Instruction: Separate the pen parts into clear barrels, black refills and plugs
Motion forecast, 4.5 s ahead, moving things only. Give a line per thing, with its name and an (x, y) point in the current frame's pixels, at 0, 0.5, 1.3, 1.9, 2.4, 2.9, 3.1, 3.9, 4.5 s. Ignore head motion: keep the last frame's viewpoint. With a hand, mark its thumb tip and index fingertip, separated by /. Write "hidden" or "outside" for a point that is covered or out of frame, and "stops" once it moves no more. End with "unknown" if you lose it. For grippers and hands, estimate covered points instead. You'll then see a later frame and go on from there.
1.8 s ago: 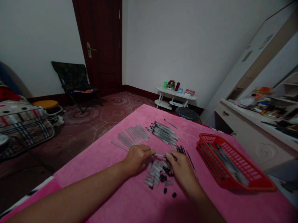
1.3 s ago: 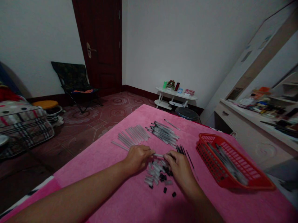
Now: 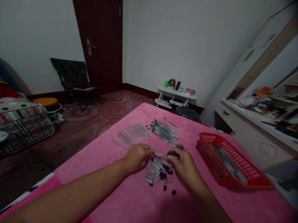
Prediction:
clear pen barrel: (157, 154) (156, 150) (159, 157) (137, 121) (129, 129) (132, 130) hidden hidden hidden
bunch of black refills: (181, 149) (181, 149) (181, 149) (181, 149) (181, 149) (178, 150) (177, 150) (192, 166) (196, 161)
left hand: (152, 156)/(154, 154) (152, 152)/(154, 152) (154, 156)/(156, 153) (137, 125)/(137, 124) (134, 130)/(127, 125) (138, 130)/(134, 126) (144, 136)/(142, 132) (150, 147)/(150, 146) (153, 152)/(154, 154)
right hand: (169, 156)/(169, 159) (164, 166)/(164, 164) (169, 161)/(166, 158) (195, 153)/(194, 155) (190, 164)/(194, 171) (175, 150)/(172, 145) (174, 149)/(173, 148) (190, 160)/(187, 159) (174, 147)/(173, 141)

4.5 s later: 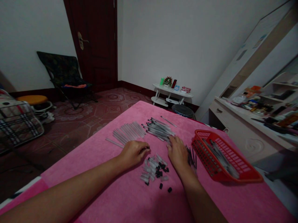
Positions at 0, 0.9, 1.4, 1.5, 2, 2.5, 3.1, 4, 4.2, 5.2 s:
clear gel pen: (168, 141) (150, 156) (149, 157) (144, 151) (143, 139) (147, 143) (146, 144) (147, 144) (147, 144) (145, 142)
left hand: (149, 151)/(150, 152) (149, 157)/(154, 155) (147, 157)/(146, 157) (145, 152)/(143, 154) (145, 141)/(146, 141) (144, 137)/(141, 136) (143, 137)/(140, 136) (143, 137)/(140, 137) (143, 138)/(140, 137) (141, 134)/(138, 135)
right hand: (170, 145)/(169, 138) (155, 154)/(155, 165) (159, 160)/(160, 167) (166, 154)/(165, 159) (162, 156)/(161, 156) (158, 151)/(157, 160) (159, 150)/(156, 160) (155, 154)/(157, 153) (157, 153)/(157, 159) (162, 153)/(164, 160)

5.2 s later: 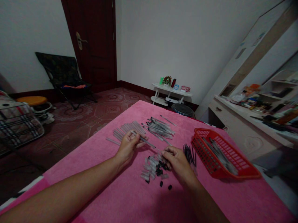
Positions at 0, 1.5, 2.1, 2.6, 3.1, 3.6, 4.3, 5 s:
clear gel pen: (145, 141) (145, 143) (117, 148) (117, 143) hidden hidden hidden hidden
black pen refill: (159, 154) (184, 150) (178, 153) stops
left hand: (140, 133)/(138, 134) (141, 135)/(139, 135) (117, 138)/(117, 141) (114, 143)/(118, 141) (121, 142)/(123, 138) (127, 137)/(129, 134) unknown
right hand: (162, 152)/(164, 158) (192, 159)/(196, 163) (183, 152)/(185, 157) (186, 153)/(188, 157) (183, 153)/(181, 155) (167, 155)/(165, 157) (170, 149)/(168, 146) (172, 152)/(170, 152)

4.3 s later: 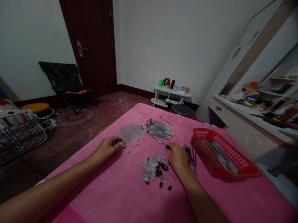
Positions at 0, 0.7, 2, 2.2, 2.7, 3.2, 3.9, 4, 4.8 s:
clear gel pen: (163, 143) (162, 144) (151, 148) (150, 147) (149, 146) (140, 135) (155, 151) stops
right hand: (169, 150)/(167, 147) (171, 153)/(169, 153) (155, 153)/(156, 164) (153, 156)/(155, 168) (150, 158)/(151, 165) (149, 166)/(152, 174) (165, 147)/(168, 158) (165, 148)/(169, 159) (164, 154)/(165, 159)

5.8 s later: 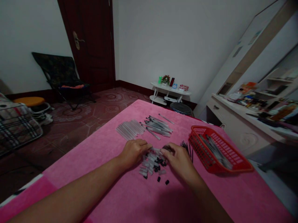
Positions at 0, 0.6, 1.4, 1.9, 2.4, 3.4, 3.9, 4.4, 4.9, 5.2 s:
clear gel pen: (154, 149) (156, 150) (155, 151) (180, 131) (155, 154) (121, 135) (123, 134) hidden hidden hidden
clear gel pen: (153, 134) (153, 134) (153, 134) (153, 134) (153, 134) (153, 134) (153, 134) (154, 135) (152, 142) (150, 147)
left hand: (149, 150)/(152, 148) (146, 152)/(152, 150) (145, 152)/(150, 151) (146, 135)/(150, 123) (154, 151)/(164, 148) (123, 129)/(119, 130) (124, 127)/(118, 122) (141, 138)/(141, 138) (151, 141)/(154, 137) (150, 145)/(151, 145)
right hand: (163, 150)/(163, 152) (164, 152)/(163, 156) (165, 161)/(164, 156) (177, 142)/(176, 143) (159, 156)/(157, 156) (180, 156)/(180, 158) (182, 156)/(187, 161) (160, 143)/(154, 139) (160, 150)/(160, 149) (155, 155)/(153, 162)

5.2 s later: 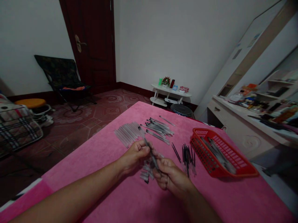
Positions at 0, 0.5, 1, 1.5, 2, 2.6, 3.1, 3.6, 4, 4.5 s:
clear gel pen: (151, 151) (150, 149) (150, 149) (152, 144) (155, 152) stops
right hand: (156, 159)/(154, 166) (154, 159)/(153, 163) (150, 162)/(154, 175) (156, 162)/(158, 161) (166, 153)/(167, 161) (166, 154)/(166, 160) (165, 157)/(164, 158) (165, 155)/(165, 159) (163, 155)/(165, 161) (167, 156)/(166, 159)

